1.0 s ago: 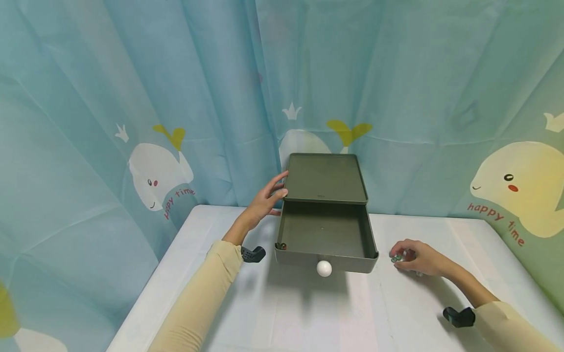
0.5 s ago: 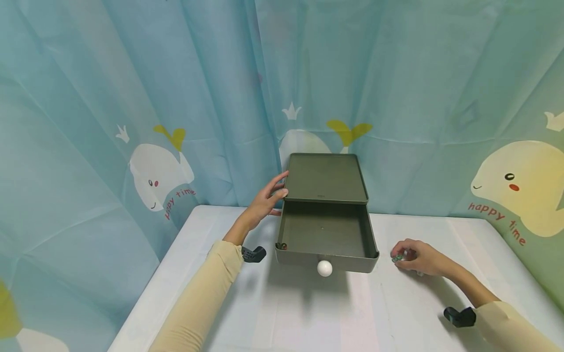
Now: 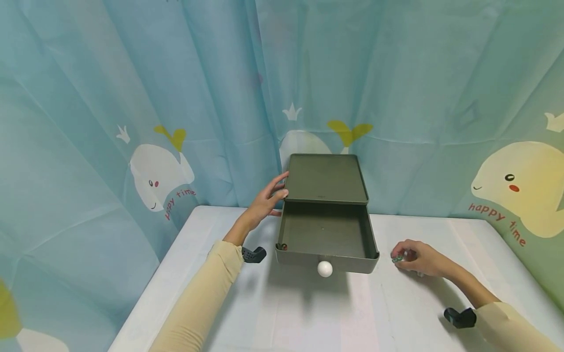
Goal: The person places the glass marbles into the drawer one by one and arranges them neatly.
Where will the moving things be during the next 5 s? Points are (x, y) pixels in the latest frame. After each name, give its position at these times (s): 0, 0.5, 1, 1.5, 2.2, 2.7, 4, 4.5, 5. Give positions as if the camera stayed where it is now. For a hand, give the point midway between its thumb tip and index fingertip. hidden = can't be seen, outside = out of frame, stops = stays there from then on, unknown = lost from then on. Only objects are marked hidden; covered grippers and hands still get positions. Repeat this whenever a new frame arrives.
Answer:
green glass marble: (395, 260) (394, 261) (393, 255) (396, 240) (398, 224) (398, 217) (373, 199) (343, 204) (321, 206)
right hand: (395, 263) (396, 263) (396, 259) (397, 244) (399, 229) (400, 222) (376, 204) (345, 209) (322, 211)

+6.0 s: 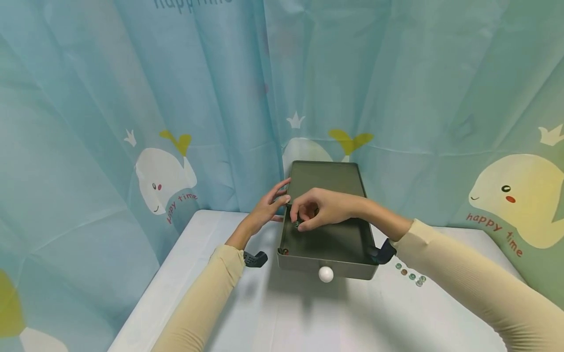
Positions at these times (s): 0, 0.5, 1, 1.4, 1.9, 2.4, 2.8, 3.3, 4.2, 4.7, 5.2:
green glass marble: (297, 225) (296, 226) (295, 227) (293, 249) hidden hidden hidden hidden hidden hidden hidden
right hand: (297, 227) (296, 230) (296, 230) (293, 227) (298, 223) (314, 221) (337, 216) (369, 219) (409, 241) (422, 253) (426, 266)

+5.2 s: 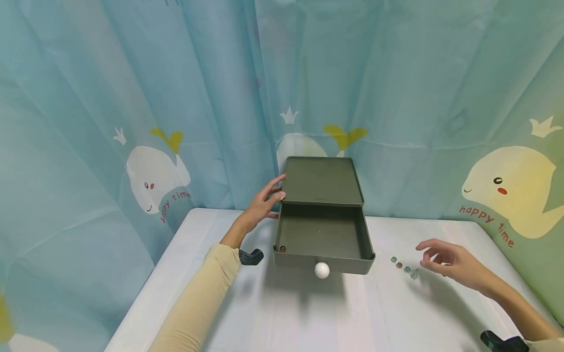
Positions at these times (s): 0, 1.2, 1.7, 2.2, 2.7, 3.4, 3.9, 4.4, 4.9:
clear bluish glass marble: (417, 271) (417, 271) (417, 271) (420, 271) (420, 272) (419, 273) (420, 272) (418, 268) (420, 251)
right hand: (421, 259) (419, 273) (418, 275) (418, 275) (418, 275) (418, 276) (419, 276) (420, 271) (421, 254)

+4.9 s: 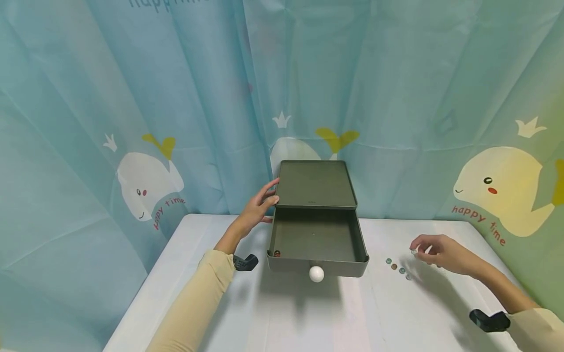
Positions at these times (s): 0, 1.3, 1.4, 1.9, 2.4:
clear bluish glass marble: (413, 251) (421, 206) (421, 206) (416, 204) (406, 197)
right hand: (415, 254) (423, 211) (423, 211) (418, 209) (408, 202)

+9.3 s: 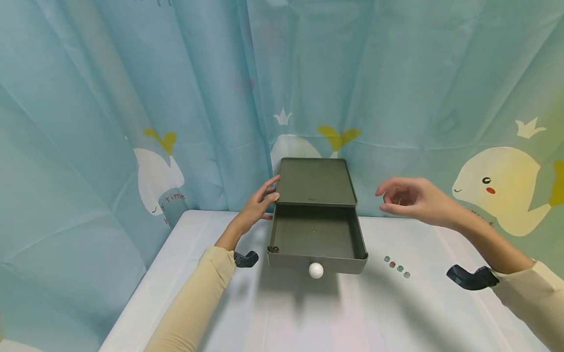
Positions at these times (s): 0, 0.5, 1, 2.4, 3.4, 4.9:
right hand: (382, 205) (390, 212) (392, 221) (389, 254) (386, 261) (387, 262)

